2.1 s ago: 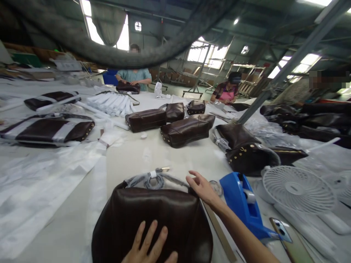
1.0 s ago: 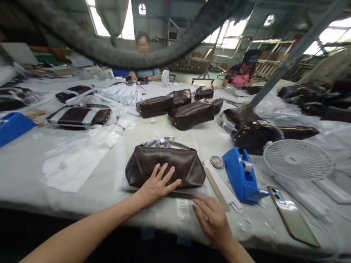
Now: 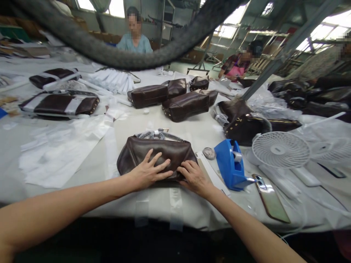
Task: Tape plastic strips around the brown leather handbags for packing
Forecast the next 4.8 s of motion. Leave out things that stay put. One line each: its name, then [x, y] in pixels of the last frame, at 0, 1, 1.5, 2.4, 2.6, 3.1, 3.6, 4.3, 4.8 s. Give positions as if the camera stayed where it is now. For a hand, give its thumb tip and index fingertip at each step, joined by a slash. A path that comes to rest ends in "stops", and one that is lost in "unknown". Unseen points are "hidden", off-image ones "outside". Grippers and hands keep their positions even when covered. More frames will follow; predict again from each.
translucent plastic strip: hidden hidden hidden [172, 126] [176, 125] [176, 127] [177, 129] [176, 137] [173, 136]
left hand: [158, 179]/[172, 174] [163, 177]/[169, 176] [167, 180]/[184, 172] unknown
right hand: [181, 178]/[177, 171] [170, 174]/[164, 155] [170, 175]/[164, 156] [175, 133]/[178, 132] [177, 132]/[179, 132] [184, 140]/[176, 130] [182, 142]/[174, 132] [179, 142]/[176, 138] [175, 137]/[174, 132]

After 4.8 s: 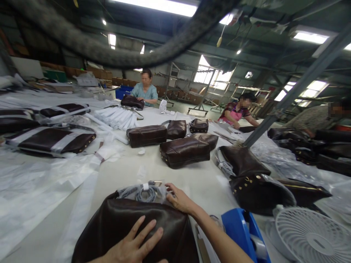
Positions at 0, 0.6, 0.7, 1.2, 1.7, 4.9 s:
brown leather handbag: [137, 231] [136, 232] [137, 236] [135, 241] [132, 242] hidden
translucent plastic strip: [163, 192] [163, 194] [163, 190] [175, 206] [166, 244] hidden
left hand: [158, 261]/[168, 253] [153, 262]/[168, 260] outside/[167, 261] outside outside unknown
right hand: [164, 196]/[165, 186] [163, 191]/[170, 195] [162, 188]/[167, 193] [179, 212]/[178, 204] outside unknown

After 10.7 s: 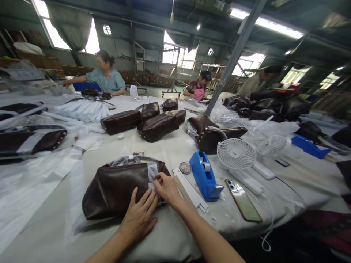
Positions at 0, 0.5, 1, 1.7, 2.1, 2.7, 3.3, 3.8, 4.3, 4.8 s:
brown leather handbag: [125, 190] [123, 193] [123, 193] [123, 193] [123, 192] [126, 188] [127, 188] [128, 185] stops
translucent plastic strip: [153, 175] [154, 182] [154, 182] [154, 182] [154, 182] [153, 179] [153, 179] [149, 167] [148, 168] [154, 180]
left hand: [160, 216]/[161, 196] [160, 217]/[161, 200] [159, 216]/[161, 200] [158, 215]/[161, 200] [158, 215]/[161, 200] [156, 212]/[161, 198] [155, 210]/[160, 196] [153, 212]/[155, 204] [105, 199]/[98, 174] [98, 209]/[99, 185]
right hand: [156, 181]/[154, 178] [222, 175]/[221, 179] [221, 174]/[221, 179] [226, 186]/[224, 189] [221, 197]/[222, 206] [165, 182]/[166, 188] [157, 166]/[155, 161] [148, 176]/[145, 174] [143, 178]/[144, 172] [156, 174]/[164, 163]

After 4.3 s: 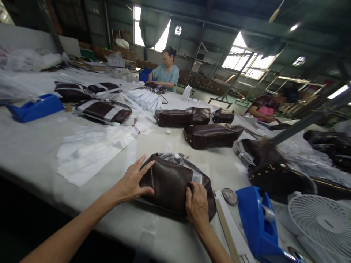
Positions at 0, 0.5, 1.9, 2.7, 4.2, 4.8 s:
translucent plastic strip: [197, 180] [196, 195] [205, 188] stops
left hand: [153, 190]/[154, 163] [142, 193]/[150, 173] [173, 161]/[170, 161] [172, 161]/[170, 161] [170, 163]/[172, 159] [174, 161]/[171, 161]
right hand: [188, 188]/[189, 182] [201, 190]/[210, 183] [169, 171]/[169, 164] [169, 171]/[169, 164] [166, 166]/[168, 164] [166, 165]/[168, 162]

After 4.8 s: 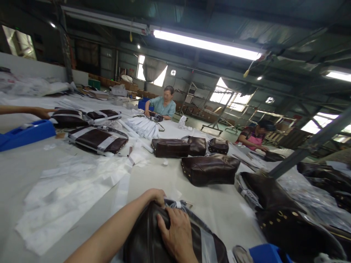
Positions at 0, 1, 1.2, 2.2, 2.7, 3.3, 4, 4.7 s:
brown leather handbag: [173, 237] [174, 241] [173, 242] [179, 253] [179, 256] outside outside outside
translucent plastic strip: [167, 202] [168, 201] [168, 203] [169, 191] [171, 200] [155, 244] [152, 237] [151, 237]
left hand: [169, 203]/[166, 203] [167, 201]/[170, 197] [167, 198]/[171, 199] [175, 184]/[173, 174] [175, 201]/[172, 209] [138, 252]/[161, 236] [145, 230]/[156, 206] [158, 205]/[160, 204]
right hand: [161, 215]/[163, 209] [164, 214]/[166, 211] [164, 214]/[166, 212] [164, 215]/[167, 216] [163, 214]/[167, 213] [163, 225]/[162, 213] [157, 234]/[154, 218] outside/[142, 247]

